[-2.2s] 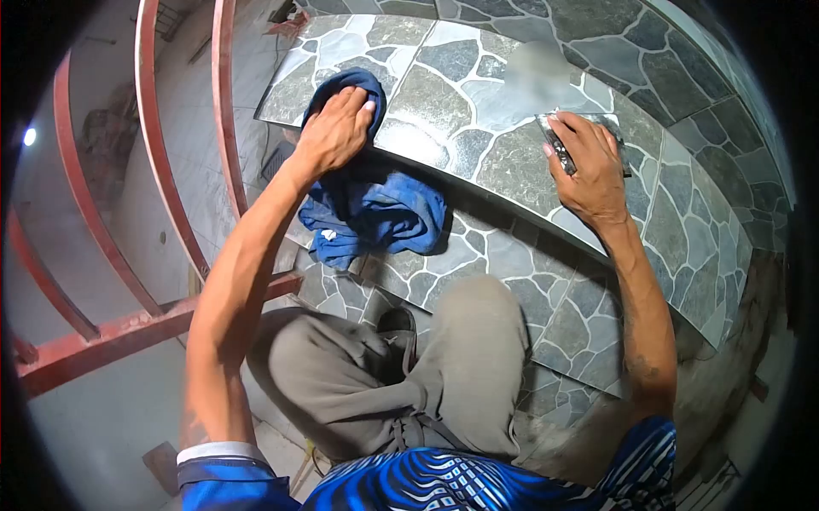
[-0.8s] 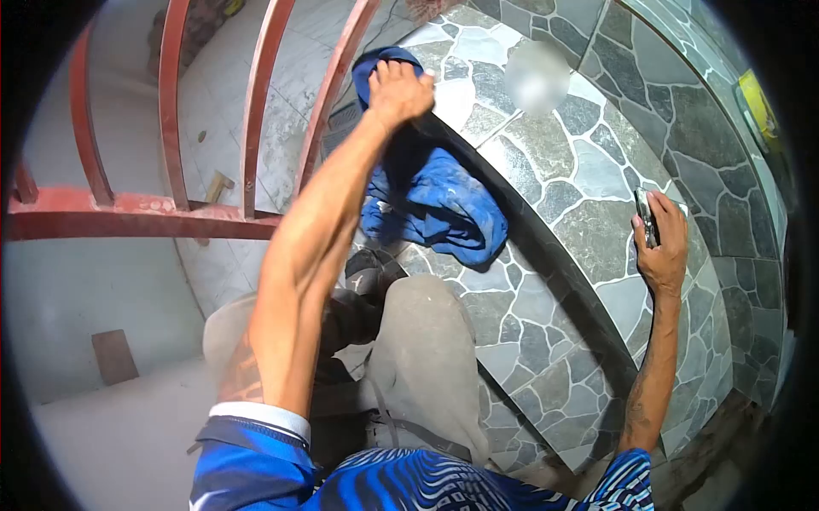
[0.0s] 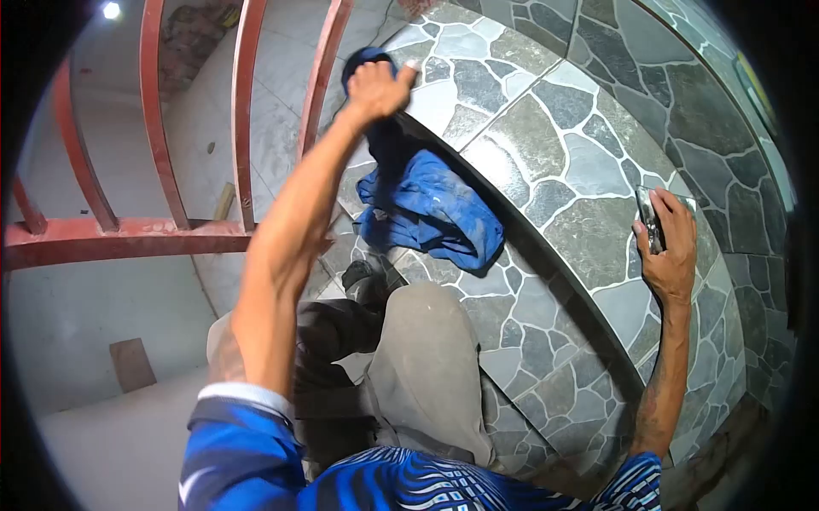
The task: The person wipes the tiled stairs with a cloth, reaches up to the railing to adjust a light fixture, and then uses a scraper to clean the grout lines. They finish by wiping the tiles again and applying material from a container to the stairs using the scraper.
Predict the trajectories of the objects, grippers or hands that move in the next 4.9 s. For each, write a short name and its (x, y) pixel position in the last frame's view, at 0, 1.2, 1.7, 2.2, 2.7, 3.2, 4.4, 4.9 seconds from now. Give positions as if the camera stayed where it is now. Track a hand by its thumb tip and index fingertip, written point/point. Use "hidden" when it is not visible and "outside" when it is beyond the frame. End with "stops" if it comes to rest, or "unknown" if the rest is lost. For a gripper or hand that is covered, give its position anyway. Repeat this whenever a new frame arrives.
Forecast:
blue cloth: (422, 194) (407, 178) (409, 195) (268, 216) (374, 233) (443, 240) (435, 191) (426, 195)
left hand: (416, 70)/(384, 70) (484, 155)/(462, 146) (492, 198)/(487, 173) (145, 253)/(140, 227) (428, 162)/(399, 142) (556, 229)/(542, 205) (401, 84)/(403, 83) (375, 81)/(384, 79)

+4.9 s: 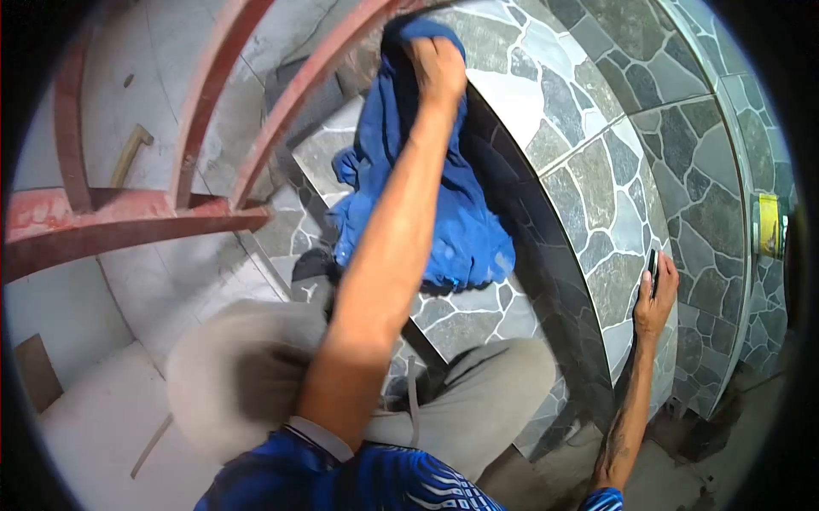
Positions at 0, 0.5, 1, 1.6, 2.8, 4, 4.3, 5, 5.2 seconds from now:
blue cloth: (450, 198) (401, 183) (412, 186) (421, 199) (392, 185) (408, 165) (401, 171) hidden hidden
left hand: (440, 38)/(443, 40) (489, 104)/(477, 81) (503, 131)/(492, 104) (530, 161)/(514, 134) (463, 78)/(455, 75) (470, 89)/(448, 74) (469, 94)/(452, 82) unknown

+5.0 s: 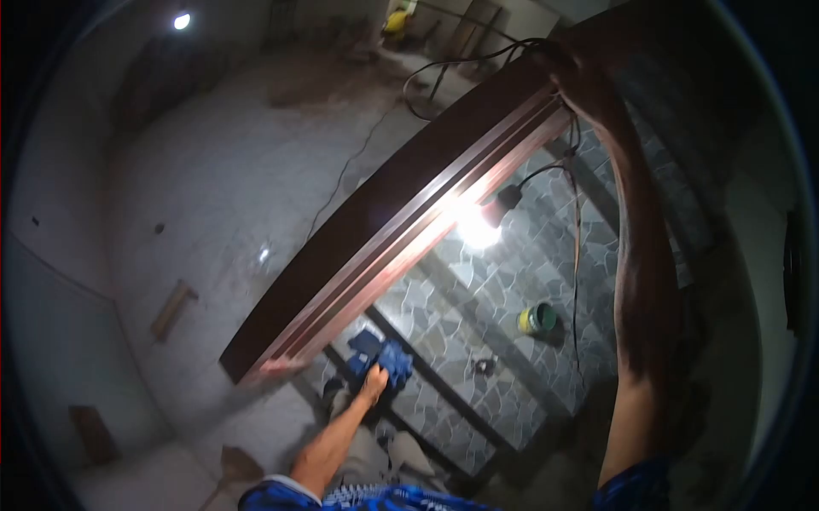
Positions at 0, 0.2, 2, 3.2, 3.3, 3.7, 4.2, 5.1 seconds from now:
blue cloth: (384, 356) (371, 351) (406, 378) stops
light bulb with socket and cord: (481, 222) (482, 222) (491, 227) (500, 229) (500, 231) (488, 236) (483, 252) (437, 298)
left hand: (386, 366)/(389, 366) (377, 364)/(381, 364) (500, 253)/(518, 231) (555, 60)/(522, 56) (566, 69)/(532, 57) (547, 89)/(514, 71) (556, 99)/(520, 83) (486, 146)/(455, 116)
right hand: (537, 51)/(537, 41) (541, 61)/(541, 43) (545, 62)/(546, 35) (556, 102)/(560, 92) (557, 99)/(564, 86) (535, 123)/(542, 105) (530, 130)/(532, 117) (452, 185)/(461, 167)

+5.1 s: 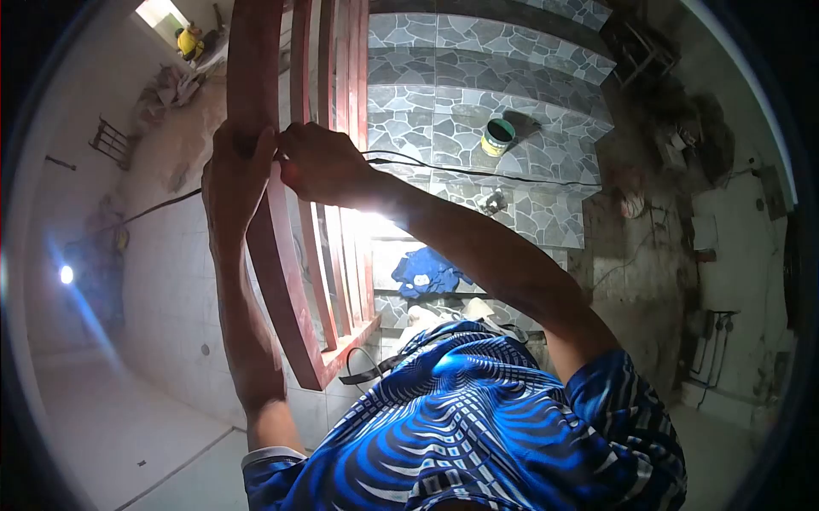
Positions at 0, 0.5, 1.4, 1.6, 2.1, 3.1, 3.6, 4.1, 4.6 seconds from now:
light bulb with socket and cord: (371, 220) (377, 243) (386, 280) (386, 284) (380, 287) stops
left hand: (268, 130)/(240, 128) (274, 193)/(244, 184) (288, 269)/(255, 253) (291, 274)/(254, 257) (292, 280)/(257, 261) (448, 362)/(446, 361) (499, 425)/(507, 425) (447, 384)/(449, 386) (436, 317)/(435, 319)
right hand: (284, 168)/(279, 149) (295, 231)/(292, 214) (310, 295)/(296, 276) (309, 297)/(300, 281) (311, 299)/(306, 291) (566, 281)/(566, 281) (586, 284)/(586, 286) (557, 282)/(557, 284) (520, 274)/(520, 271)

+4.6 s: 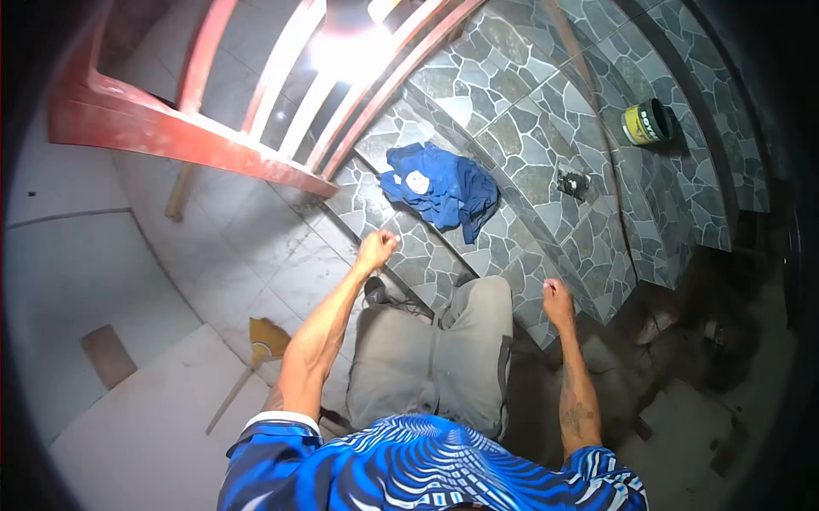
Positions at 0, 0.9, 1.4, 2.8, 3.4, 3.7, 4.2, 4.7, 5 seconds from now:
blue cloth: (440, 188) (454, 194) (515, 176) (478, 224) (428, 199) (446, 208) (437, 197) stops
left hand: (397, 239)/(392, 241) (401, 163)/(396, 170) (499, 77)/(504, 61) (397, 193)/(385, 169) (467, 182)/(466, 153) (449, 173)/(454, 165) (449, 197)/(451, 187) (433, 191)/(433, 183) (445, 187)/(443, 179)
right hand: (546, 285)/(546, 281) (523, 186)/(529, 179) (531, 176)/(534, 173) (534, 174)/(534, 172) (490, 194)/(487, 188) (473, 184)/(476, 180) (452, 215)/(450, 210) (427, 241)/(423, 230) (443, 239)/(437, 231)

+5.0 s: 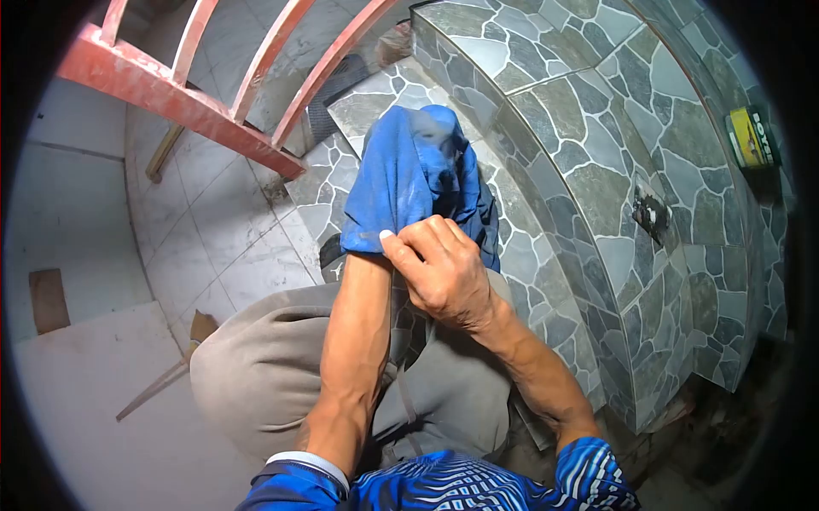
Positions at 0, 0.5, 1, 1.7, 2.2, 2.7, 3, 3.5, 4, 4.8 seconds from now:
blue cloth: (416, 179) (423, 170) (434, 184) (446, 196) (439, 197) (347, 164) (392, 204) (423, 206) (437, 216) (432, 227)
left hand: (436, 154)/(436, 141) (462, 152)/(456, 138) (483, 158)/(467, 147) (474, 183)/(472, 180) (383, 229)/(402, 214) (164, 121)/(179, 97) (309, 172)/(304, 187) (456, 241)/(452, 210) (452, 173)/(452, 161) (484, 171)/(492, 185)
right hand: (406, 261)/(393, 237) (429, 227)/(454, 181) (508, 226)/(510, 219) (505, 226)/(526, 202) (593, 185)/(588, 148) (483, 240)/(500, 207) (462, 248)/(483, 216) (483, 216)/(488, 214) (490, 210)/(499, 207) (491, 169)/(492, 156)

